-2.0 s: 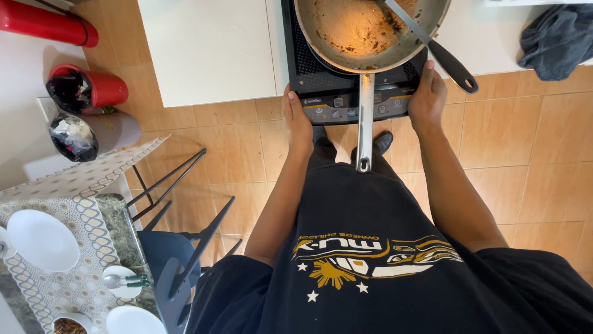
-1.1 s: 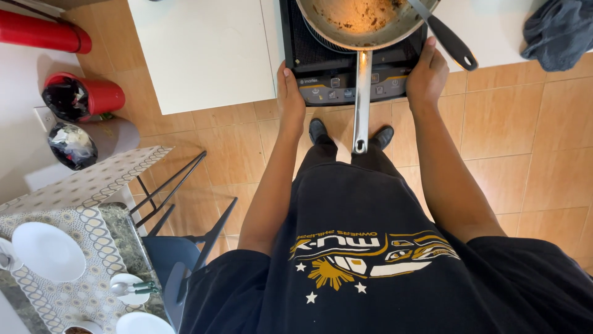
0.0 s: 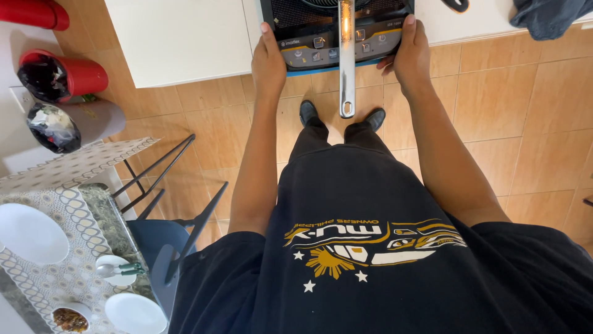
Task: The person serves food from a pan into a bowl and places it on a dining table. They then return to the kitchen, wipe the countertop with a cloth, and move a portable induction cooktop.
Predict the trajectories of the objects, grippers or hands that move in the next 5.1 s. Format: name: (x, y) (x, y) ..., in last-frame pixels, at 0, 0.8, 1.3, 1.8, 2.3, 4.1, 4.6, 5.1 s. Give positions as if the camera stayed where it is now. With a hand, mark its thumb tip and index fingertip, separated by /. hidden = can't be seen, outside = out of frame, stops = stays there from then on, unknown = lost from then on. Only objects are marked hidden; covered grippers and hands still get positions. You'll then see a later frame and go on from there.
black induction cooktop: (334, 24) (336, 15) (332, 19) (332, 19) outside outside stops
steel frying pan: (347, 19) (347, 11) outside outside outside outside stops
black slotted serving spoon: (454, 4) outside (446, 1) outside outside outside stops
flat blue mat: (320, 71) (321, 68) (314, 74) (326, 74) (359, 64) stops
left hand: (264, 27)/(279, 36) (292, 68)/(296, 76) (275, 72)/(274, 66) (292, 76)/(292, 76) (280, 60)/(277, 49) unknown
right hand: (413, 15)/(393, 29) (414, 26)/(381, 45) (412, 35)/(380, 56) (407, 53)/(396, 62) (417, 31)/(413, 26) unknown

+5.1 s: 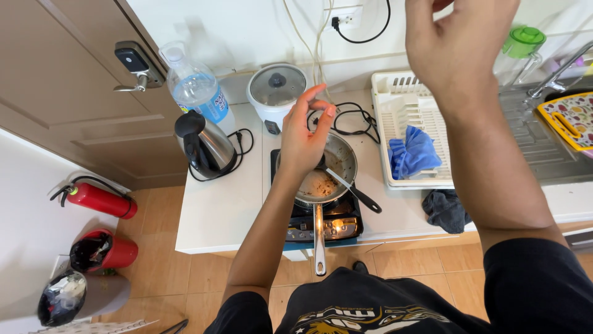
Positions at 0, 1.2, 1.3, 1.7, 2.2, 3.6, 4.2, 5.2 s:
black induction cooktop: (316, 199) (316, 199) (316, 199) (316, 199) (316, 199) (324, 195) (325, 195) (326, 185)
black slotted serving spoon: (344, 182) (344, 182) (344, 182) (344, 182) (344, 182) (352, 180) (356, 181) (350, 180)
dark gray cloth: (447, 211) (447, 211) (447, 211) (447, 211) (447, 211) (447, 211) (447, 211) (409, 205)
flat blue mat: (310, 245) (310, 245) (310, 245) (310, 245) (310, 245) (320, 236) hidden (314, 226)
black power cord with plug: (357, 41) (357, 41) (357, 41) (368, 4) (365, 27) hidden hidden hidden
left hand: (331, 108)/(323, 85) (355, 106)/(355, 92) (352, 99)/(353, 86) (346, 96)/(348, 85) (345, 99)/(347, 87) (286, 221)/(285, 226) (287, 223)/(292, 225) (372, 217)/(383, 196)
right hand: outside/(420, 2) (366, 70)/(366, 63) (360, 57)/(360, 49) (349, 33)/(353, 33) (377, 61)/(374, 59) (362, 218)/(359, 215) (360, 218)/(355, 216) (384, 219)/(397, 207)

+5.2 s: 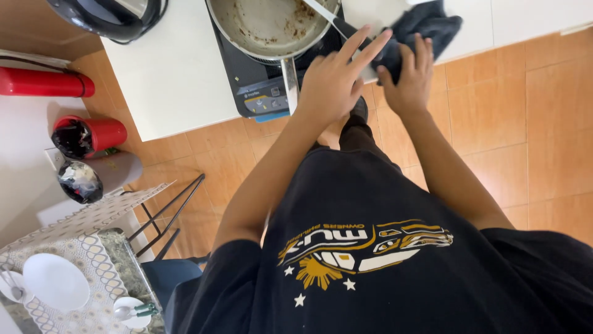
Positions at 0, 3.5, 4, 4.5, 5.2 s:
dark gray cloth: (419, 37) outside outside outside outside
left hand: (361, 81)/(379, 36) (240, 81)/(230, 76) (242, 84)/(235, 80) (245, 84)/(239, 79) (249, 74)/(245, 71)

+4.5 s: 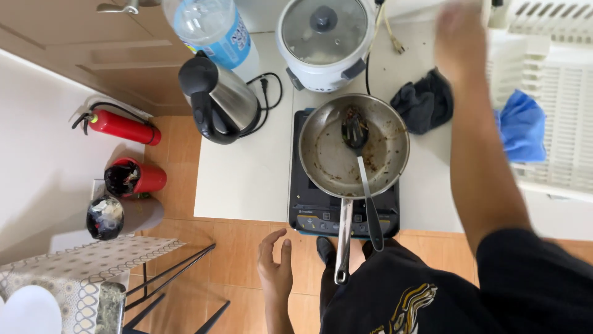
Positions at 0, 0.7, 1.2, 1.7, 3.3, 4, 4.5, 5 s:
dark gray cloth: (423, 102) (400, 64) hidden hidden outside outside (552, 259) (475, 273)
white plastic dish rack: (547, 102) (547, 102) (547, 102) (547, 102) (561, 203) (560, 197) (540, 189) (540, 189)
blue striped cloth: (522, 128) (522, 128) (522, 128) (522, 128) (535, 200) (571, 207) (557, 204) (543, 202)
left hand: (286, 240)/(282, 232) (291, 230)/(289, 223) (292, 228)/(289, 222) (287, 237)/(283, 229) (510, 208)/(509, 193) (548, 222)/(533, 215) (505, 250)/(493, 225) (329, 286)/(328, 277)
right hand: (446, 19)/(449, 26) (375, 81)/(379, 61) unknown

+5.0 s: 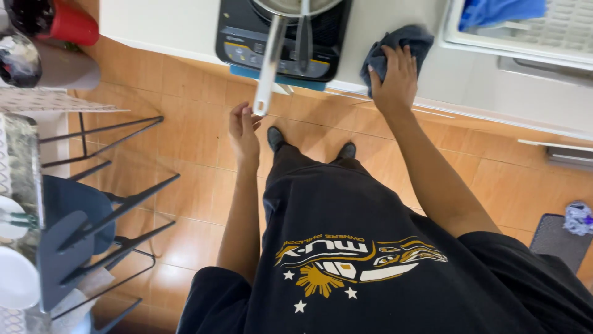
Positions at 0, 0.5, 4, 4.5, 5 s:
dark gray cloth: (398, 54) (332, 141) outside (197, 24) (207, 58)
left hand: (247, 112)/(250, 106) (259, 134)/(263, 130) outside outside (147, 104)/(144, 77)
right hand: (371, 70)/(387, 47) (324, 135)/(332, 124) outside (164, 16)/outside (179, 61)/(195, 43)

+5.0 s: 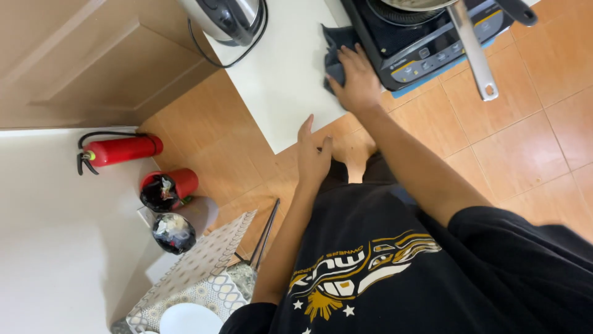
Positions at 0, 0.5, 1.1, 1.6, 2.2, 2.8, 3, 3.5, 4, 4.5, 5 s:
black induction cooktop: (426, 32) (435, 3) outside outside outside outside outside outside outside outside outside
steel frying pan: (422, 4) (422, 4) outside outside outside outside outside outside outside outside outside
black slotted serving spoon: (515, 9) (515, 9) outside outside outside outside outside outside outside outside outside
dark gray cloth: (341, 58) outside stops
flat blue mat: (440, 72) (440, 72) hidden hidden outside outside outside stops
left hand: (328, 131)/(308, 112) (387, 52)/(375, 49) (406, 3)/(384, 7) outside outside outside outside outside outside (420, 2)/outside outside
right hand: (323, 78)/(332, 49) (532, 47)/(524, 44) outside outside outside outside outside outside outside outside (509, 3)/(496, 5)

